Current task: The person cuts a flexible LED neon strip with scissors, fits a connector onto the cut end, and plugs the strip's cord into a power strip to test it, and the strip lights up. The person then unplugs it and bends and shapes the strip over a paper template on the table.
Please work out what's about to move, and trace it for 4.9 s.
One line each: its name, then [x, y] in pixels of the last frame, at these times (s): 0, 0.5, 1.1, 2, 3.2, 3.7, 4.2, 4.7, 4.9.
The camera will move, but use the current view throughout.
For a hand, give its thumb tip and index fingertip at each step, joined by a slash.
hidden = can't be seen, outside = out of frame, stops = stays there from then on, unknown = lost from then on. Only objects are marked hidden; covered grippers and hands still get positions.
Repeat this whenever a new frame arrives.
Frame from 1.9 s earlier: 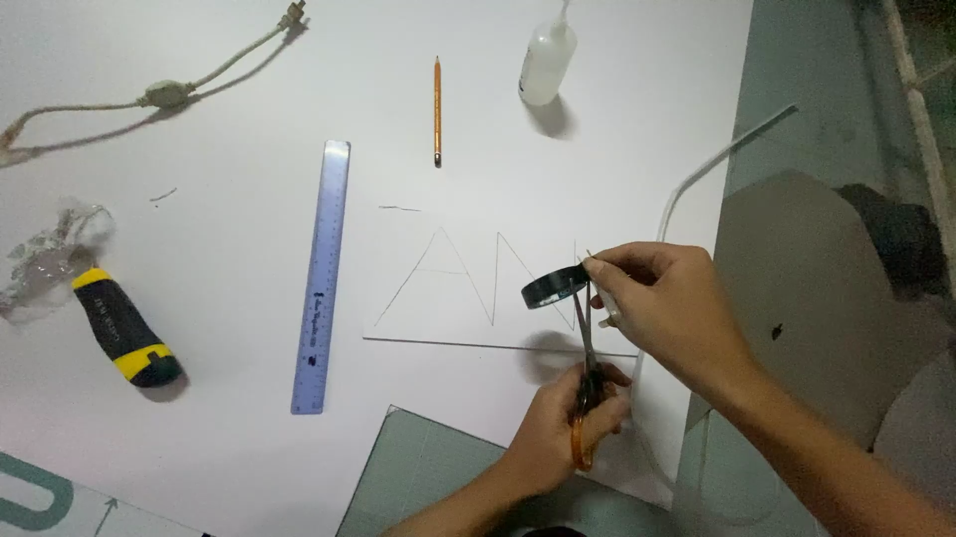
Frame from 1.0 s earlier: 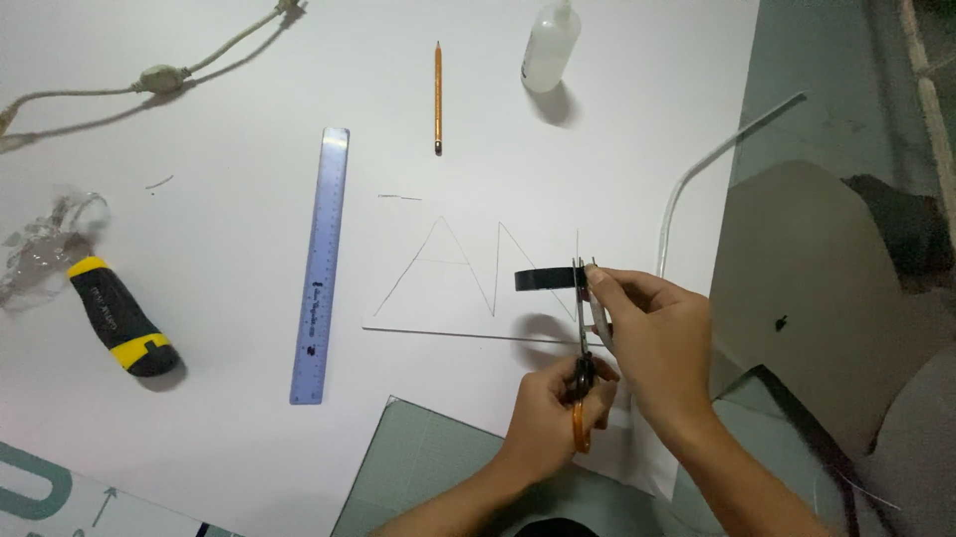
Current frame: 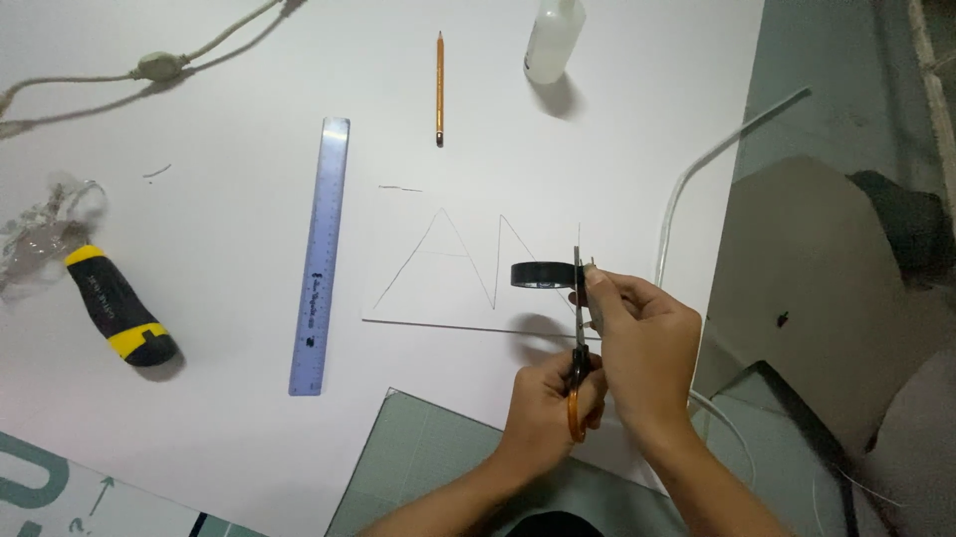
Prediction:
orange-handled scissors: [580, 346] [561, 337] [346, 138] [321, 121] stops
black electrical tape roll: [542, 274] [530, 229] [530, 229] [491, 128] [215, 229] stops
white LED neon strip: [660, 268] [666, 257] [655, 346] [647, 343] [641, 347] [641, 262] [632, 265] [614, 273] [615, 259]
left hand: [608, 371]/[611, 386] [595, 351]/[586, 366] [377, 169]/[337, 186] [507, 207]/[483, 135] [558, 259]/[557, 233] [568, 318]/[556, 267] [575, 335]/[554, 267] [521, 285]/[532, 264] [518, 280]/[540, 264]
right hand: [592, 275]/[582, 283] [615, 261]/[602, 265] [721, 288]/[689, 290] [703, 247]/[678, 243] [650, 246]/[639, 240] [587, 273]/[581, 263] [574, 276]/[569, 263] [531, 292]/[540, 265] [521, 291]/[545, 259]

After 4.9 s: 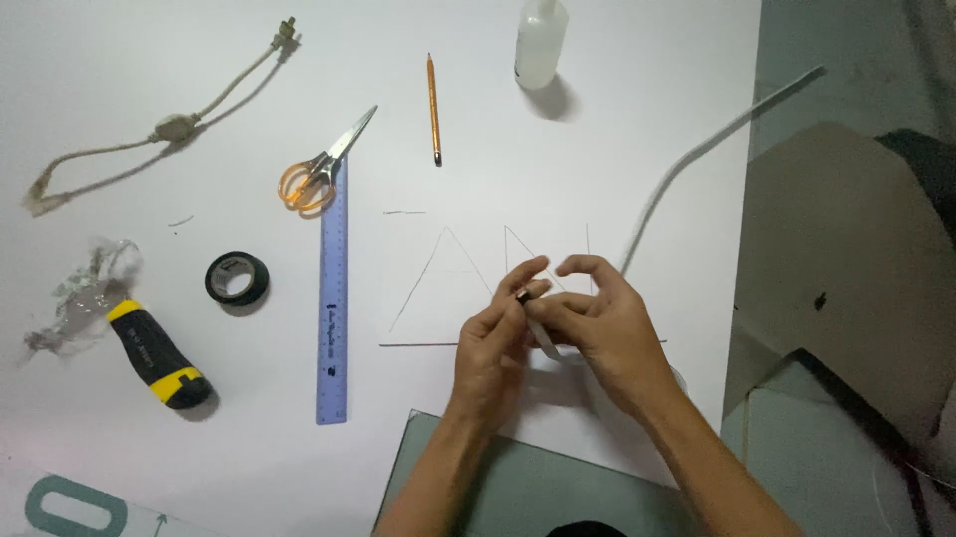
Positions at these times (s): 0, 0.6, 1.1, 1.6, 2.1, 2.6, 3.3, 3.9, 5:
white LED neon strip: [624, 268] [614, 276] [591, 283] [594, 281] [568, 290] [542, 282] [535, 291] [547, 278] [495, 285]
white power cord with plug: [175, 127] [175, 127] [175, 127] [175, 127] [175, 127] [177, 122] [183, 146] [399, 281] [522, 203]
crumpled clear plastic wrap: [87, 298] [87, 298] [87, 298] [87, 298] [87, 298] [87, 298] [79, 297] [120, 347] [120, 347]
left hand: [524, 301]/[547, 281] [504, 301]/[520, 311] [494, 285]/[526, 316] [475, 270]/[509, 289] [426, 254]/[443, 254] [205, 151]/[155, 101] [200, 145]/[193, 136] [439, 268]/[441, 265] [396, 223]/[413, 233]
right hand: [530, 310]/[554, 273] [537, 330]/[539, 289] [507, 343]/[498, 280] [525, 330]/[522, 287] [470, 286]/[478, 277] [468, 270]/[466, 292] [465, 274]/[463, 293] [501, 267]/[487, 278] [850, 110]/[781, 143]

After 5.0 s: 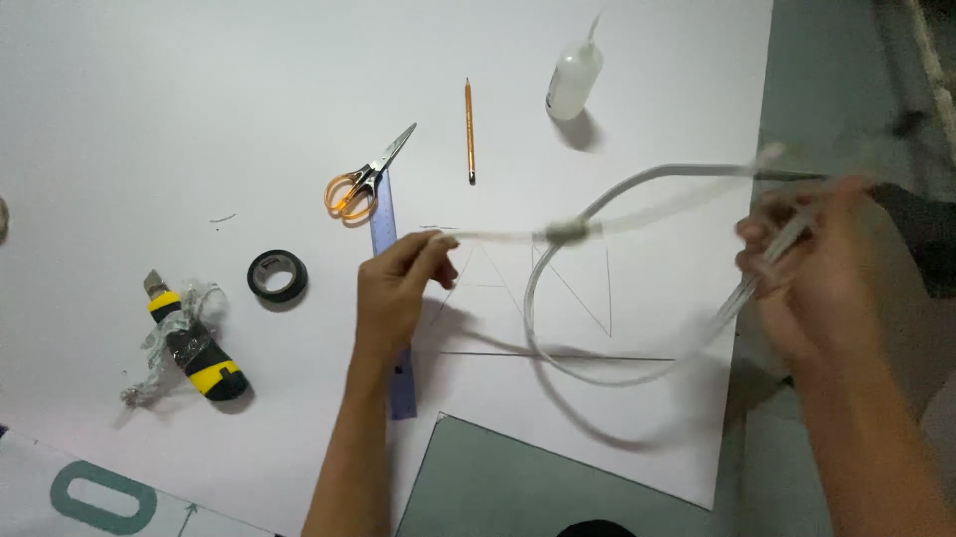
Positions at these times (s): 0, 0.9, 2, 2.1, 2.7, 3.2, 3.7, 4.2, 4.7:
white LED neon strip: [529, 306] [537, 353] [543, 348] [542, 347] [547, 339] [547, 335] [546, 333] [550, 329] [553, 321]
white power cord with plug: [565, 233] [454, 170] [467, 188] [463, 191] [449, 181] [459, 181] stops
left hand: [443, 242]/[456, 252] [470, 257]/[467, 251] [456, 260]/[458, 262] [460, 260]/[464, 263] [475, 260]/[469, 257] [478, 257]/[478, 253] [472, 257]/[478, 254] [480, 256]/[487, 255] [484, 252]/[497, 254]
right hand: [863, 179]/[800, 199] [582, 331]/[563, 327] [571, 322]/[546, 319] [573, 318]/[548, 317] [610, 308]/[588, 310] [603, 310]/[581, 312] [594, 312]/[572, 312] [617, 286]/[598, 288] [620, 267]/[597, 277]

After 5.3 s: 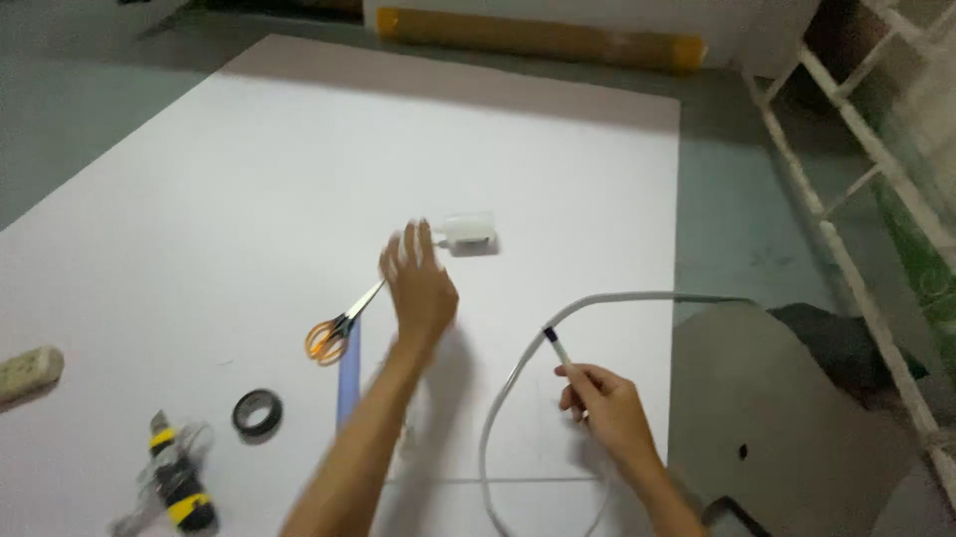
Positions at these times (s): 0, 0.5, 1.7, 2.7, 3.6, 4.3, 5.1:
white LED neon strip: [488, 418] [501, 394] [490, 439] [474, 442] [476, 441] [483, 443] [480, 447]
white power cord with plug: [406, 418] [406, 418] [407, 324] [362, 313] [376, 332] [398, 346] [393, 359]
translucent glue bottle: [466, 230] [491, 236] stops
left hand: [437, 270]/[422, 223] [487, 223]/[491, 219] [434, 385]/[426, 379] [443, 375]/[438, 352] [447, 369]/[450, 358] [453, 372]/[465, 370] [453, 369]/[461, 371]
right hand: [570, 368]/[553, 379] [583, 343]/[562, 353] [541, 380]/[535, 376] [505, 378]/[494, 386] [511, 407]/[496, 424] [485, 409]/[476, 448] [481, 404]/[471, 434]

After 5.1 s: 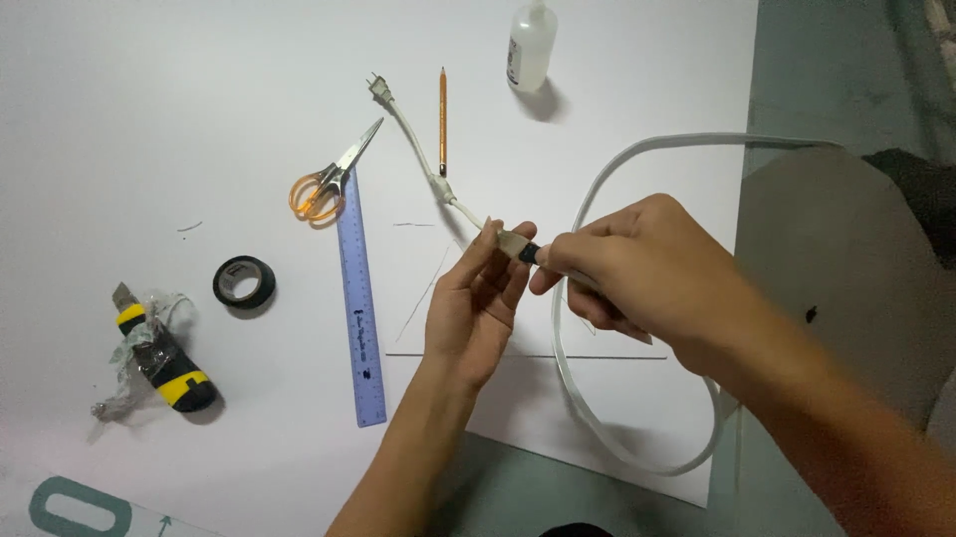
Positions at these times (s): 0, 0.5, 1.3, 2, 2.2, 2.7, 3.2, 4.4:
white LED neon strip: [557, 321] [561, 322] [573, 359] [577, 356] [573, 353] [561, 322] stops
white power cord with plug: [442, 188] [451, 189] [464, 180] [461, 181] [445, 189] [407, 192] [398, 196] [402, 198]
left hand: [493, 226]/[501, 229] [497, 229]/[507, 232] [490, 233]/[498, 230] [490, 232]/[500, 229] [488, 228]/[495, 226] [515, 243]/[511, 235] [518, 243]/[513, 236] [525, 251]/[517, 241]
right hand: [558, 264]/[542, 304] [559, 273]/[545, 308] [537, 261]/[567, 344] [561, 274]/[570, 344] [561, 272]/[542, 302] [596, 279]/[572, 320] [599, 283]/[572, 316] [589, 284]/[588, 344]

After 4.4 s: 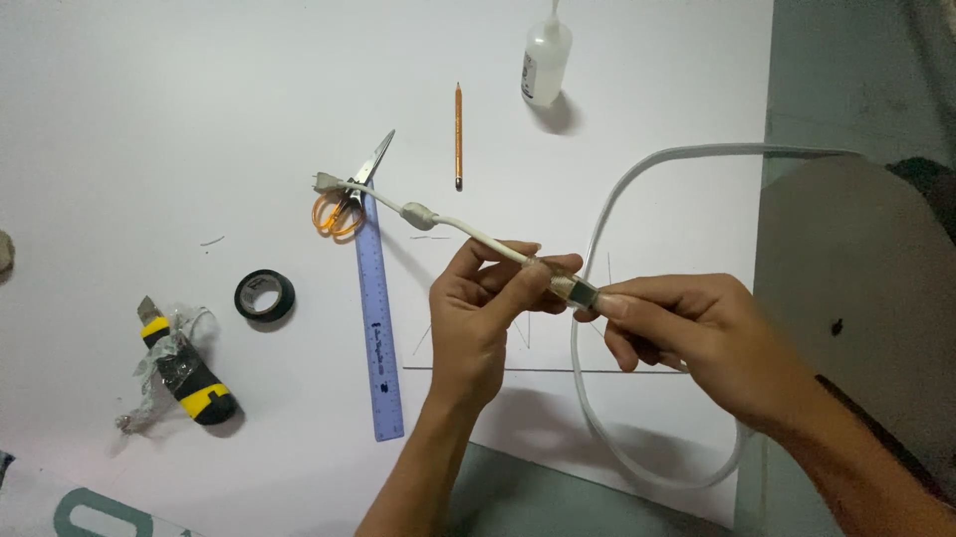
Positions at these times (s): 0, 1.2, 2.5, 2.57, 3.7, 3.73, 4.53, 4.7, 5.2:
white LED neon strip: [575, 337] [575, 338] [572, 334] [575, 336] [617, 387] [615, 385] [621, 370] [628, 352] [630, 361]
white power cord with plug: [418, 215] [415, 213] [438, 205] [443, 210] [529, 261] [527, 260] [520, 260] [542, 251] [539, 245]
left hand: [540, 266]/[532, 257] [536, 247]/[527, 243] [564, 268]/[548, 248] [563, 265]/[551, 246] [683, 339]/[654, 323] [685, 340]/[654, 324] [621, 335]/[612, 331] [485, 298]/[486, 295] [291, 274]/[281, 261]
right hand: [605, 299]/[605, 360] [594, 305]/[562, 337] [604, 296]/[612, 349] [603, 301]/[606, 351] [699, 365]/[669, 374] [698, 365]/[667, 372] [731, 362]/[698, 363] [764, 332]/[744, 350] [515, 254]/[521, 225]

